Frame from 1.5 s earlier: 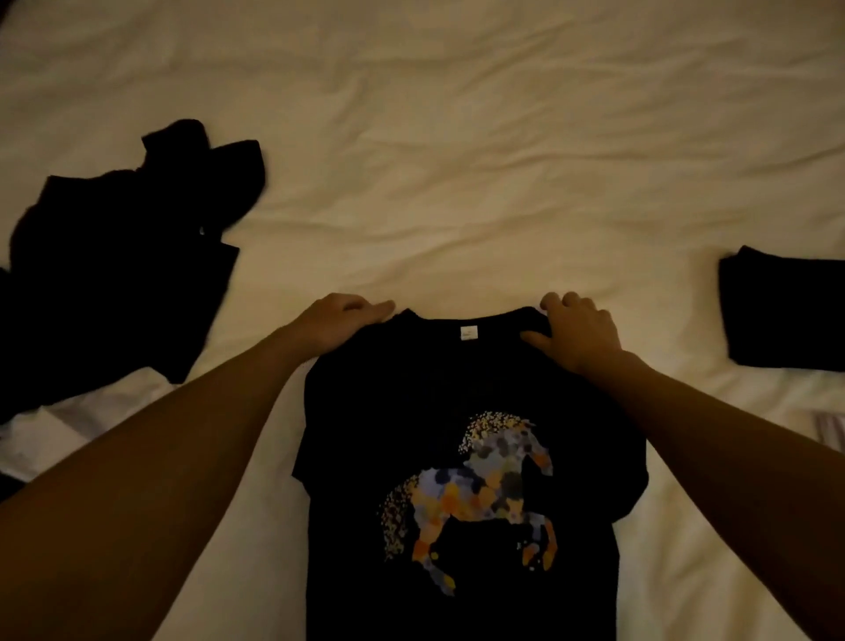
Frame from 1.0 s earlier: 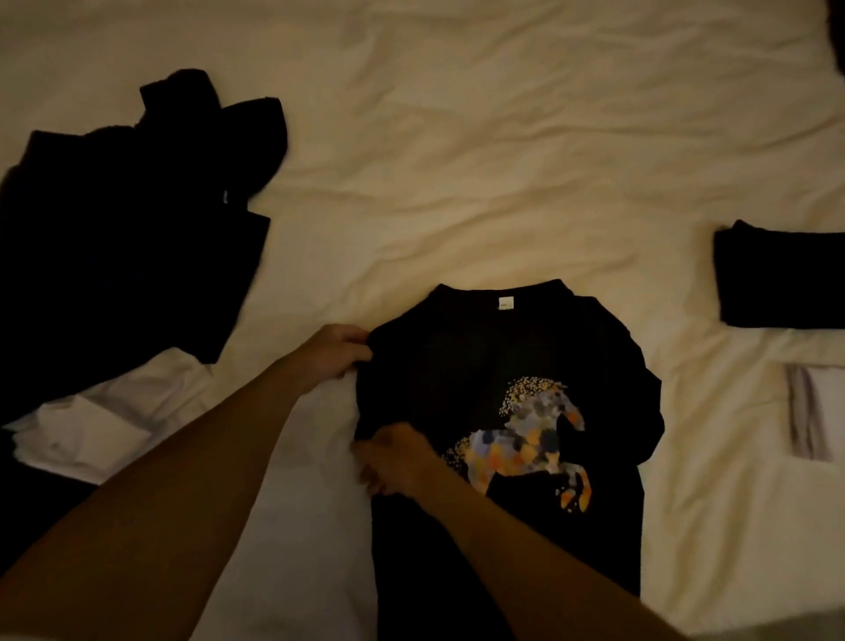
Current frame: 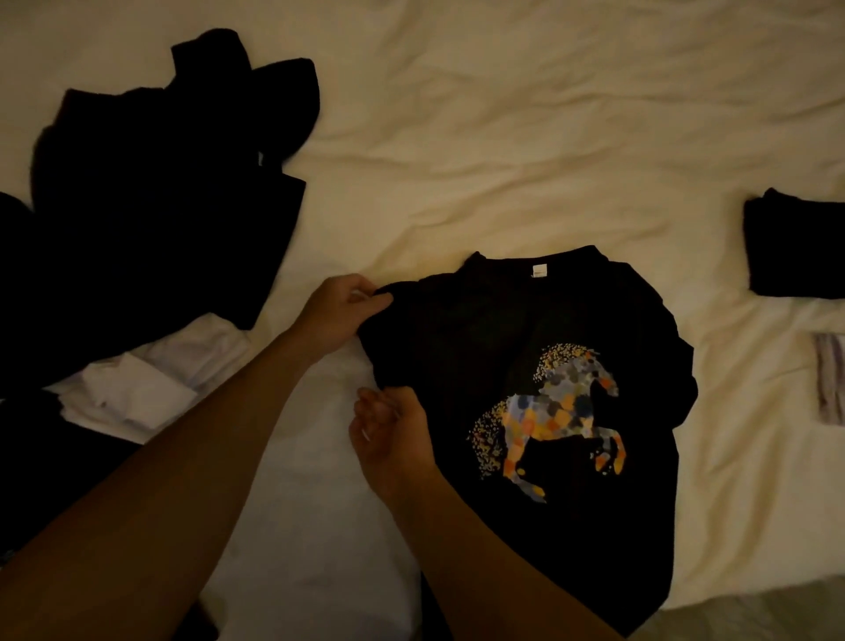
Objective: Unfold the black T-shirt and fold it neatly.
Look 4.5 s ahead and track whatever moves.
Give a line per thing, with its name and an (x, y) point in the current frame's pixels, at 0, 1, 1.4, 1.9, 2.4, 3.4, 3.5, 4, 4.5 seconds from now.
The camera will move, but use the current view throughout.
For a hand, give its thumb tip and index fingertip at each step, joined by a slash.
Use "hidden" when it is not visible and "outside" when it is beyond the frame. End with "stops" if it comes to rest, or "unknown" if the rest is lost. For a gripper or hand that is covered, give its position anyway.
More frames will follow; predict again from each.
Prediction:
black T-shirt with colorful horse print: (544, 430) (551, 431) (550, 431) (547, 433) (549, 443) (547, 432) (547, 428) (539, 436) (547, 471)
left hand: (390, 294)/(383, 303) (346, 349)/(335, 348) (324, 363)/(323, 351) (291, 360)/(272, 359) (413, 370)/(410, 383) (596, 410)/(591, 410) (560, 423)/(548, 420) (449, 550)/(412, 544) outside/(429, 604)
right hand: (374, 393)/(364, 390) (366, 405)/(362, 415) (360, 438)/(349, 446) (400, 443)/(391, 446) (625, 370)/(622, 378) (731, 359)/(742, 369) (714, 384)/(714, 399) (647, 544)/(641, 529) (627, 629)/(619, 598)

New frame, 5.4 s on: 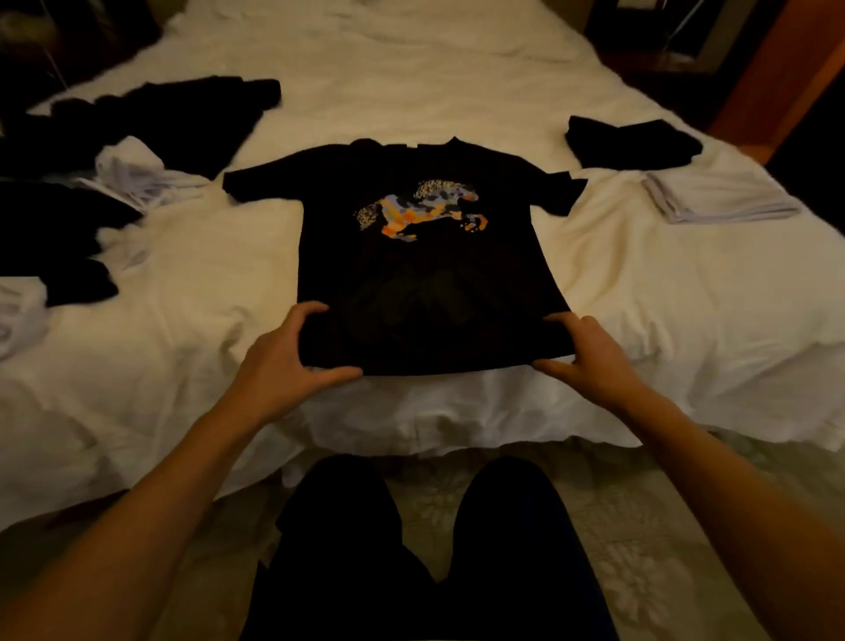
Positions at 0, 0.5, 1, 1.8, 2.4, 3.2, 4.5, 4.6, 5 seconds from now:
black T-shirt with colorful horse print: (422, 247) (432, 250) (428, 251) (430, 257) (428, 254) (428, 253) (390, 181) (385, 173) (387, 139)
left hand: (358, 370)/(329, 309) (341, 358)/(318, 331) (267, 346)/(293, 324) (265, 392)/(287, 376) (257, 363)/(273, 342) (276, 234)/(280, 260) (219, 142)/(214, 144) (221, 129)/(216, 129) (327, 77)/(330, 76)
right hand: (534, 361)/(546, 320) (587, 302)/(597, 329) (641, 318)/(629, 309) (613, 373)/(594, 363) (621, 348)/(602, 336) (504, 239)/(505, 244) (244, 180)/(246, 194) (246, 176)/(249, 188) (312, 152)/(310, 152)

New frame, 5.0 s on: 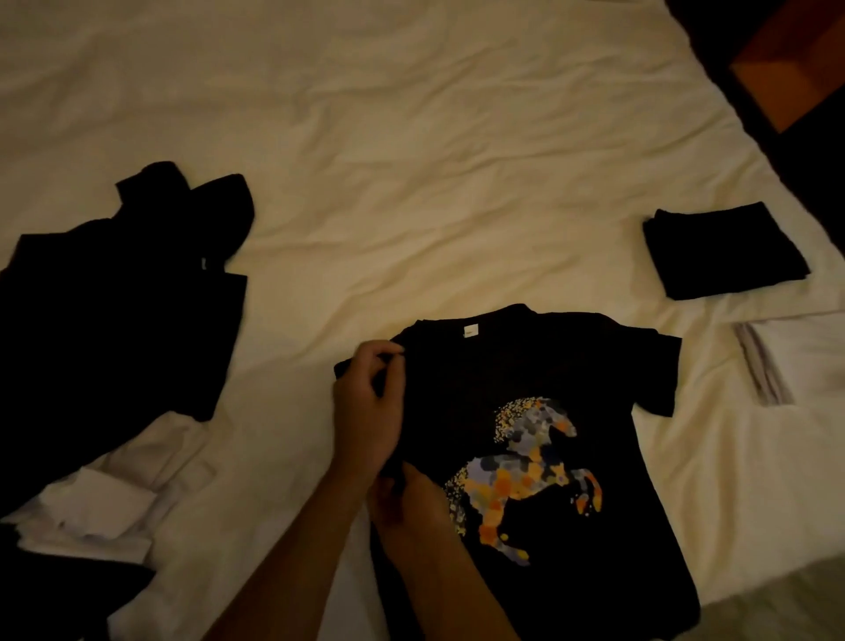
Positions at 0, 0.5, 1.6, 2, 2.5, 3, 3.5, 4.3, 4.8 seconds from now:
black T-shirt with colorful horse print: (515, 502) (509, 499) (509, 484) (532, 466) (544, 461) (574, 464) (534, 492) (521, 498) (517, 494)
left hand: (397, 356)/(402, 351) (440, 323)/(418, 311) (509, 299)/(501, 298) (655, 346)/(647, 331) (673, 358)/(669, 338) (658, 331)/(670, 323) (505, 407)/(468, 384) (480, 405)/(470, 388) (481, 379)/(475, 368)
right hand: (387, 463)/(381, 453) (515, 423)/(518, 430) (661, 323)/(668, 324) (645, 395)/(646, 405) (679, 391)/(682, 392) (688, 389)/(694, 392) (565, 411)/(574, 396) (529, 415)/(532, 413) (508, 378)/(509, 368)

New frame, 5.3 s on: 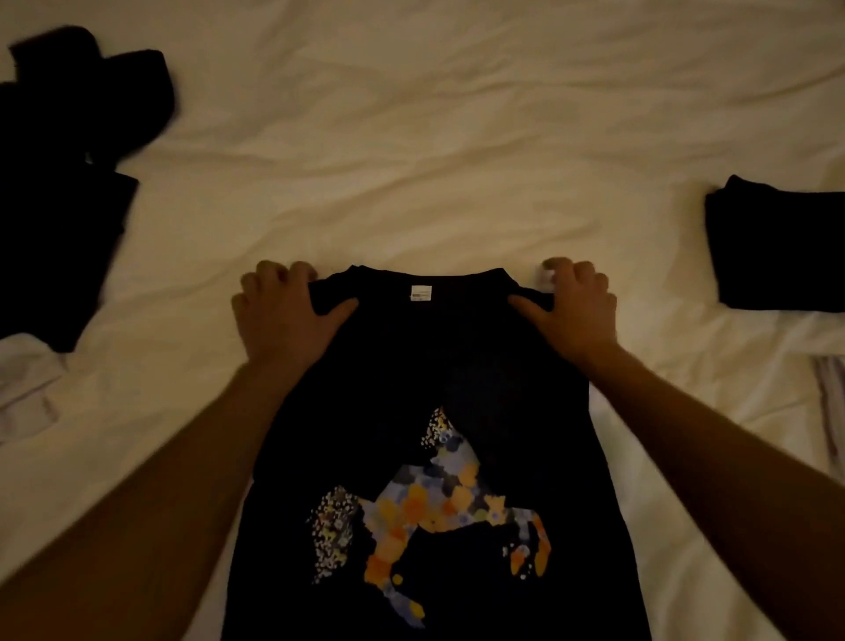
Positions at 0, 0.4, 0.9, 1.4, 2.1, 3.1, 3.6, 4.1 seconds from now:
black T-shirt with colorful horse print: (429, 522) (438, 475) (436, 455) (435, 454) (436, 448) (445, 525) (444, 545) (444, 539)
left hand: (351, 298)/(309, 280) (365, 232)/(347, 238) (336, 239)/(316, 236) (365, 277)/(342, 245) (363, 237)/(333, 220) (319, 443)/(324, 427) (309, 457)/(293, 429) (307, 335)/(302, 353)
right hand: (515, 297)/(545, 272) (547, 243)/(557, 246) (463, 351)/(492, 338) (503, 415)/(507, 397) (527, 252)/(552, 238) (567, 431)/(568, 411) (554, 513)/(554, 486) (592, 351)/(596, 372)

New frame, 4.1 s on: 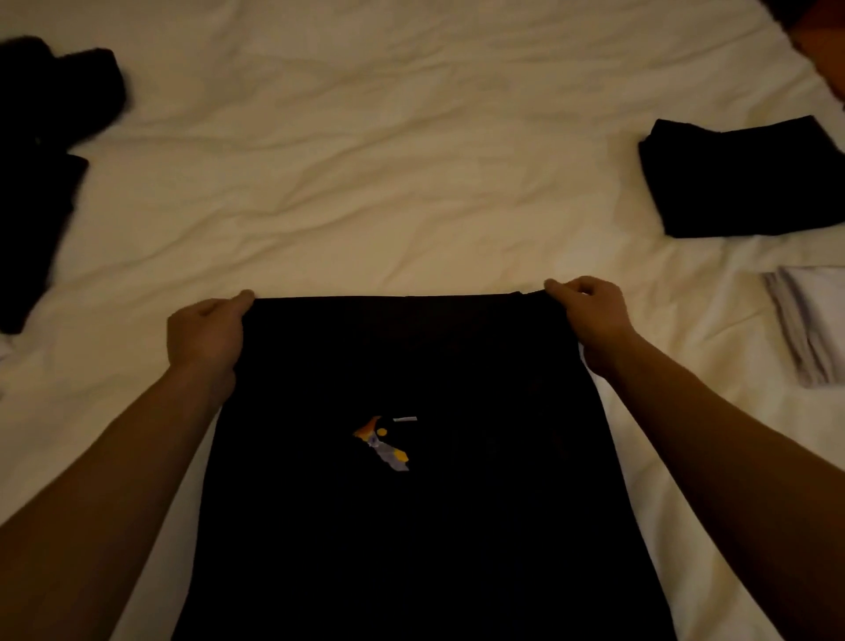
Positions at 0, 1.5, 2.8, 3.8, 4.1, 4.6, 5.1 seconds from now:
black T-shirt with colorful horse print: (416, 482) (420, 416) (423, 414) (420, 385) (421, 447) (423, 455) (422, 444)
left hand: (259, 286)/(255, 304) (340, 355)/(354, 332) (284, 237)/(277, 260) (246, 227)/(254, 202) (249, 342)/(251, 324) (248, 375)/(216, 348) (253, 315)/(246, 319)
right hand: (544, 279)/(551, 299) (508, 342)/(504, 327) (532, 250)/(549, 254) (577, 199)/(574, 189) (612, 310)/(605, 295) (623, 372)/(610, 346) (577, 307)/(589, 323)

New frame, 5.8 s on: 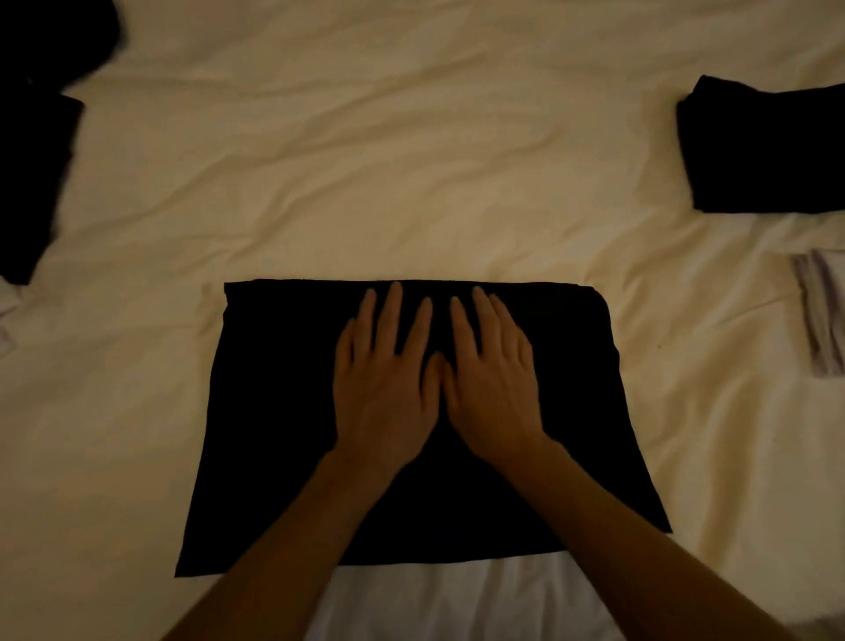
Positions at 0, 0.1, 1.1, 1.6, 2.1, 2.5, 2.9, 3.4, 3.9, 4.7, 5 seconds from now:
black T-shirt with colorful horse print: (420, 420) (420, 420) (422, 417) (425, 507) (425, 483) (431, 486) (427, 484) (427, 484) (419, 494) (319, 494) (311, 487)
left hand: (433, 356)/(413, 307) (401, 370)/(379, 325) (253, 279)/(254, 288) (234, 605)/(243, 557) (238, 419)/(245, 420) (215, 455)/(195, 449) (296, 469)/(251, 433) (355, 463)/(328, 417) (428, 444)/(424, 443) (222, 438)/(266, 438) (259, 471)/(230, 424)
right hand: (442, 353)/(465, 309) (458, 364)/(484, 321) (592, 293)/(599, 295) (641, 579)/(619, 549) (606, 422)/(597, 420) (617, 426)/(644, 406) (595, 448)/(622, 419) (560, 449)/(579, 411) (597, 450)/(590, 451) (227, 481)/(262, 459) (328, 486)/(332, 467)

